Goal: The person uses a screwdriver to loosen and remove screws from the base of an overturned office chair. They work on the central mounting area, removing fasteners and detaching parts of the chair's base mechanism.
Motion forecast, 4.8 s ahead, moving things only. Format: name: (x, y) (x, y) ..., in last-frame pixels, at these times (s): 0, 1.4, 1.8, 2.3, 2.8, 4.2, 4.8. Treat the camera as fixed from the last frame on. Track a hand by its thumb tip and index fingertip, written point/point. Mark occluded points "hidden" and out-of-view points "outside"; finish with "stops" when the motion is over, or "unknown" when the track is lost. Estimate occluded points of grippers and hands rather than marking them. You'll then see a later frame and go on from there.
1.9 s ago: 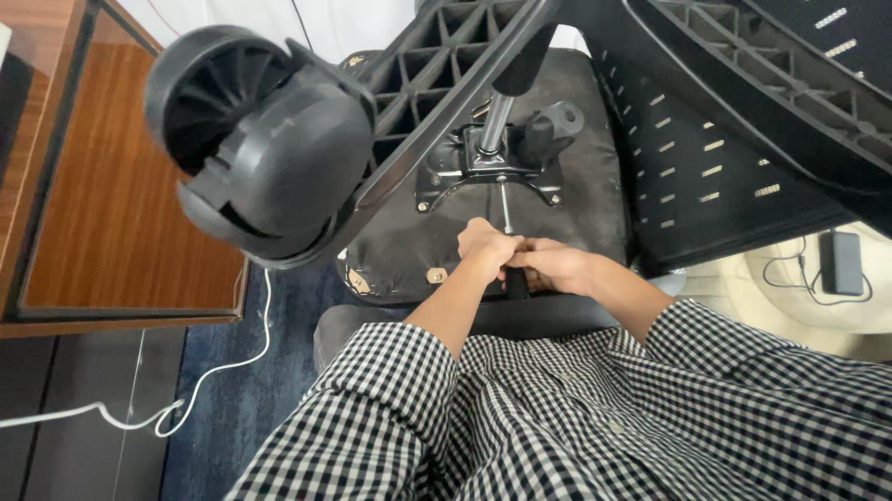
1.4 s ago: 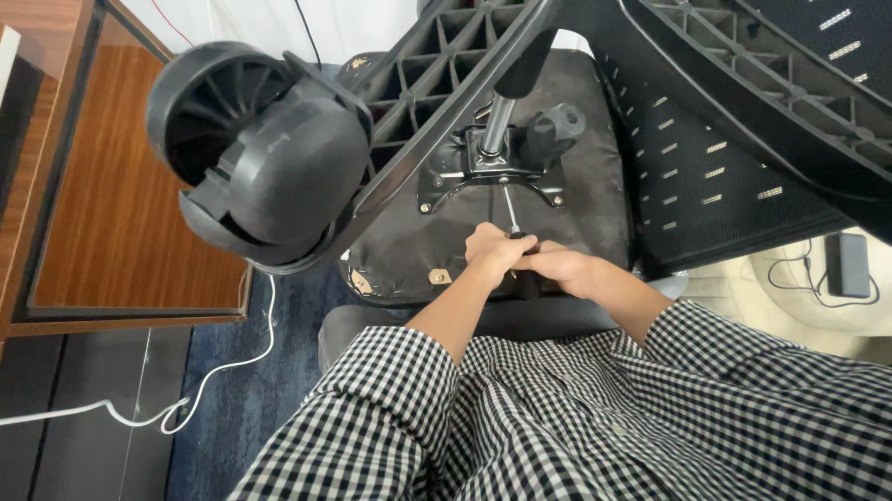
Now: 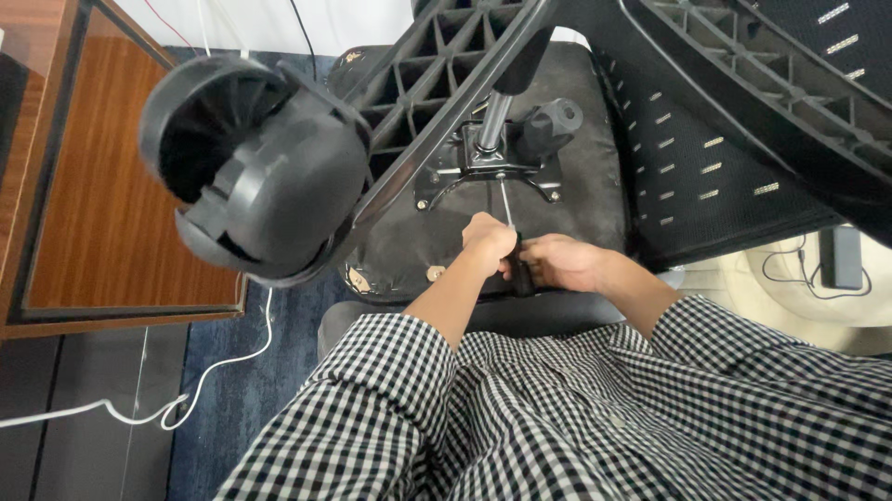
left hand: (510, 231)/(506, 242) (519, 248)/(506, 249) (529, 238)/(507, 241) (527, 238)/(512, 242) (531, 229)/(514, 240) (522, 241)/(513, 237) (535, 252)/(509, 252)
right hand: (519, 255)/(505, 261) (519, 254)/(505, 260) (510, 259)/(508, 261) (511, 263)/(510, 259) (515, 261)/(512, 259) (508, 270)/(506, 264) (519, 270)/(524, 265)

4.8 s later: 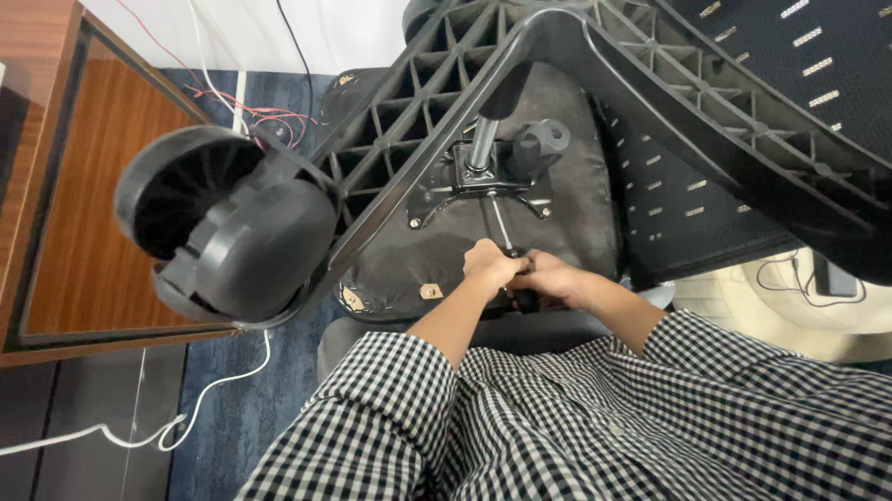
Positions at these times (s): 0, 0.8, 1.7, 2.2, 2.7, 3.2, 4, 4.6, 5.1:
left hand: (526, 263)/(501, 263) (510, 260)/(497, 253) (520, 261)/(497, 261) (517, 254)/(506, 258) (510, 261)/(508, 269) (517, 261)/(503, 263) (517, 256)/(499, 260) (507, 259)/(500, 264) (518, 258)/(506, 265)
right hand: (510, 282)/(516, 276) (509, 275)/(500, 282) (505, 285)/(504, 287) (504, 279)/(510, 287) (509, 288)/(505, 291) (502, 284)/(498, 293) (505, 277)/(497, 287) stops

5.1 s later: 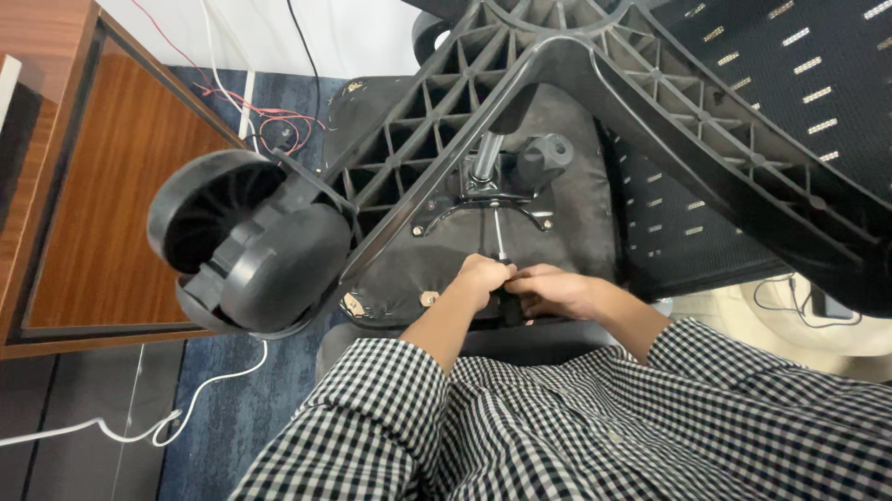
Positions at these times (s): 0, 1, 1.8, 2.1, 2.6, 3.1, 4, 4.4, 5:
left hand: (519, 265)/(506, 271) (518, 256)/(513, 271) (519, 262)/(507, 264) (507, 253)/(507, 260) (496, 261)/(504, 248) (505, 266)/(502, 258) (517, 263)/(512, 272) (504, 269)/(498, 258) (500, 267)/(486, 254)

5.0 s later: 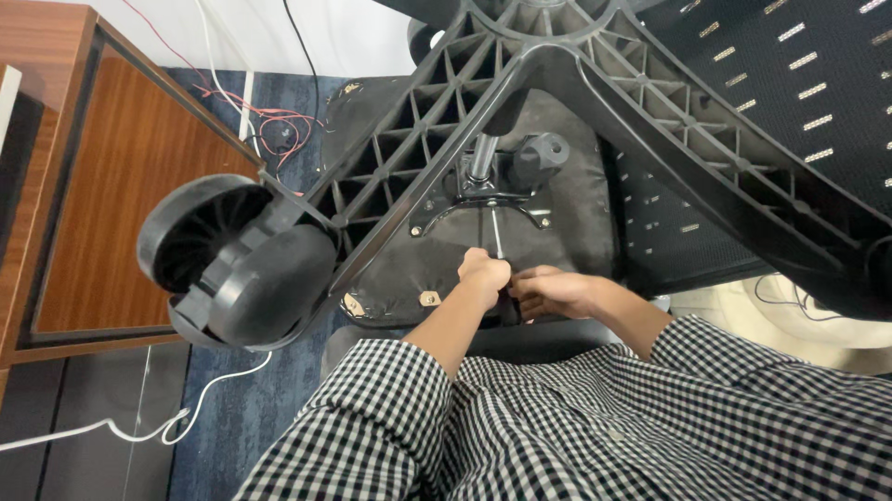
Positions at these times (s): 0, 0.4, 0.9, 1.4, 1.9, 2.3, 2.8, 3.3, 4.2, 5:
left hand: (502, 268)/(487, 254) (521, 271)/(499, 272) (524, 262)/(514, 263) (516, 259)/(495, 263) (515, 260)/(500, 265) (499, 263)/(505, 264) (508, 267)/(490, 246) (506, 270)/(507, 280) (512, 263)/(500, 258) (506, 265)/(508, 255)

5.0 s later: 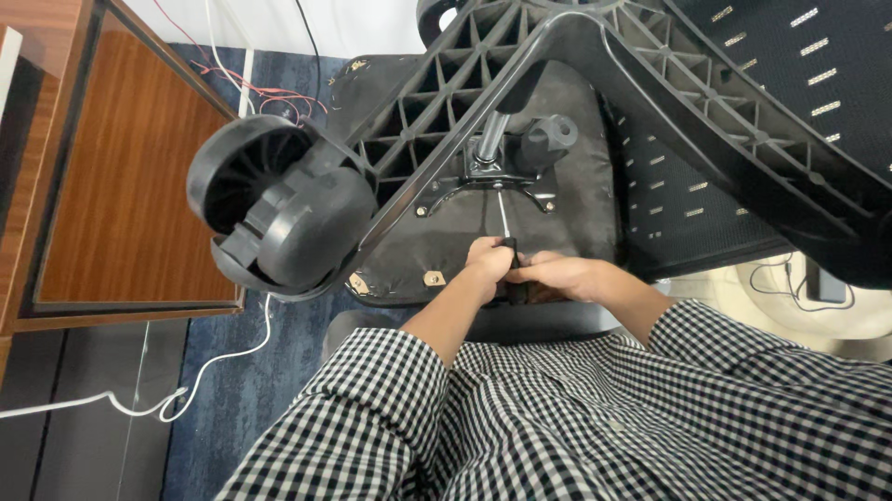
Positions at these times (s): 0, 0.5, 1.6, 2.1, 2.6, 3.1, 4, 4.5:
left hand: (510, 252)/(511, 242) (508, 250)/(500, 251) (532, 246)/(514, 253) (522, 250)/(514, 252) (512, 257)/(510, 254) (508, 261)/(495, 255) (516, 260)/(506, 260) (526, 258)/(510, 265)

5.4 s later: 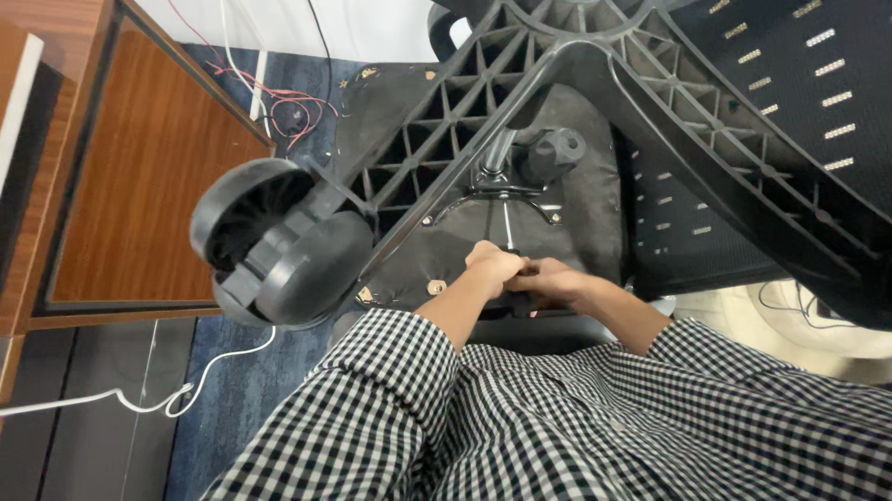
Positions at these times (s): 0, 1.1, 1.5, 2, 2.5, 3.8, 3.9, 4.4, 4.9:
left hand: (524, 263)/(505, 264) (531, 265)/(519, 265) (532, 259)/(514, 264) (510, 258)/(505, 260) (529, 254)/(515, 247) (513, 261)/(516, 254) (526, 261)/(517, 257) stops

